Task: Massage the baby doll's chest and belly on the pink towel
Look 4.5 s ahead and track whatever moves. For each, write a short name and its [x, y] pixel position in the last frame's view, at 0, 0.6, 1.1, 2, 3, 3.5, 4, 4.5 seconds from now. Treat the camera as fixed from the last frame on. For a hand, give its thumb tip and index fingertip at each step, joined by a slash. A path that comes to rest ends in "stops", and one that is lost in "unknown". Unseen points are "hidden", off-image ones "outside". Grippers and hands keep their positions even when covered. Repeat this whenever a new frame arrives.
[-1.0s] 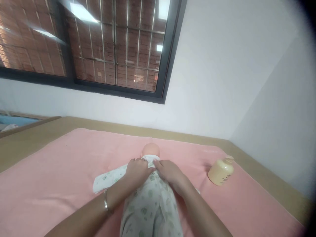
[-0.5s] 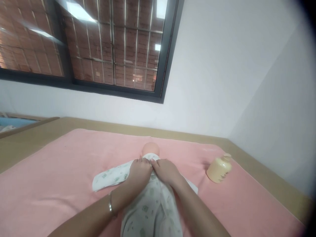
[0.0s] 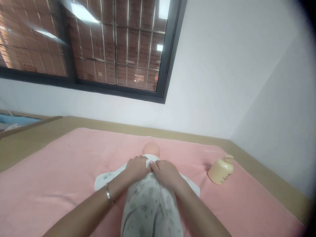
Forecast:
baby doll in white patterned onesie: [151, 191] [151, 191] [151, 191] [153, 183] [150, 186] [150, 188] stops

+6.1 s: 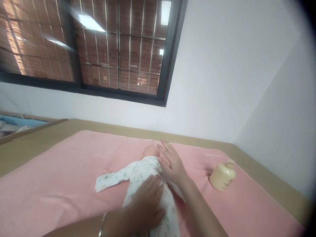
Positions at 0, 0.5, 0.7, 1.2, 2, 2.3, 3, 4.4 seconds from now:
baby doll in white patterned onesie: [147, 190] [147, 186] [147, 189] [148, 189] [148, 189] [148, 189] [146, 185] [140, 177]
left hand: [162, 212]/[167, 188] [165, 212]/[163, 191] [165, 212]/[165, 192] [164, 210]/[164, 193] [162, 203]/[165, 193] [165, 217]/[165, 193] [159, 211]/[167, 190] [220, 151]/[225, 156]
right hand: [159, 160]/[156, 147] [143, 171]/[138, 163] [143, 172]/[138, 165] [145, 175]/[142, 158] [147, 179]/[139, 165] [146, 178]/[140, 165] [148, 169]/[145, 158] [230, 149]/[226, 142]

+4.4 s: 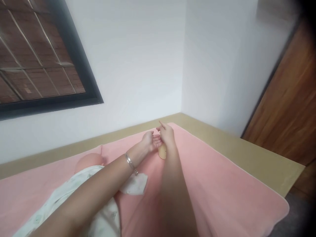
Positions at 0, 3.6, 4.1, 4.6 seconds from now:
left hand: [155, 132]/[160, 134] outside unknown
right hand: [162, 127]/[159, 121] outside unknown

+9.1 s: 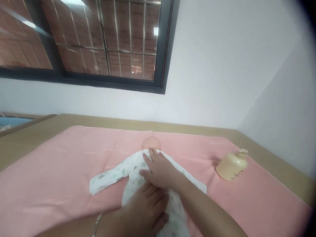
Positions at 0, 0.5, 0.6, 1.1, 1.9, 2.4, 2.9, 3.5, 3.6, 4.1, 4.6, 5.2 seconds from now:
baby doll in white patterned onesie: [151, 183] [151, 182] [150, 182] [147, 181] [154, 181] [151, 189] [151, 191] stops
right hand: [139, 175]/[142, 157] [139, 186]/[143, 164] [137, 197]/[135, 175] [140, 180]/[141, 165] [153, 152]/[157, 161] [155, 158]/[157, 164] [156, 159]/[158, 164] [156, 161]/[158, 167] [156, 156]/[159, 164] [155, 156]/[159, 163] [155, 157]/[159, 163] [155, 154]/[158, 160]

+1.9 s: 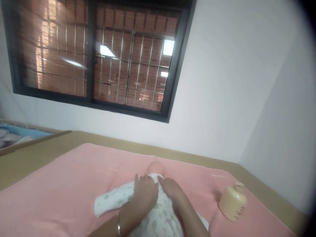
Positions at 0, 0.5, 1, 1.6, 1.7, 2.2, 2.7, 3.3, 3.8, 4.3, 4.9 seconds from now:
baby doll in white patterned onesie: [158, 207] [155, 215] [156, 217] [156, 218] [156, 218] [155, 217] [155, 218] [156, 220] stops
left hand: [156, 181]/[151, 184] [155, 182]/[151, 186] [154, 178]/[150, 184] [153, 177]/[150, 185] [153, 188]/[150, 188] [153, 180]/[150, 187] [158, 179]/[152, 187] stops
right hand: [159, 175]/[162, 187] [161, 181]/[162, 189] [162, 183]/[163, 189] [162, 184]/[163, 192] [162, 180]/[164, 189] [161, 179]/[164, 189] [161, 181]/[164, 189] [161, 178]/[163, 186] stops

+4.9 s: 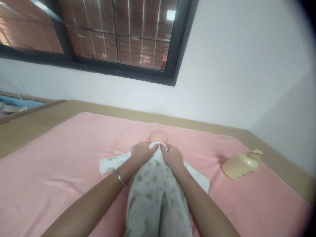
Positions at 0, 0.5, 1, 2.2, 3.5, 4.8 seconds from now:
left hand: [158, 144]/[152, 151] [157, 144]/[151, 149] [153, 153]/[152, 154] [153, 148]/[149, 155] [153, 156]/[151, 158] [158, 146]/[151, 154]
right hand: [162, 144]/[164, 151] [163, 150]/[165, 154] [164, 147]/[165, 156] [162, 151]/[164, 159] [161, 147]/[164, 159] [161, 145]/[164, 152]

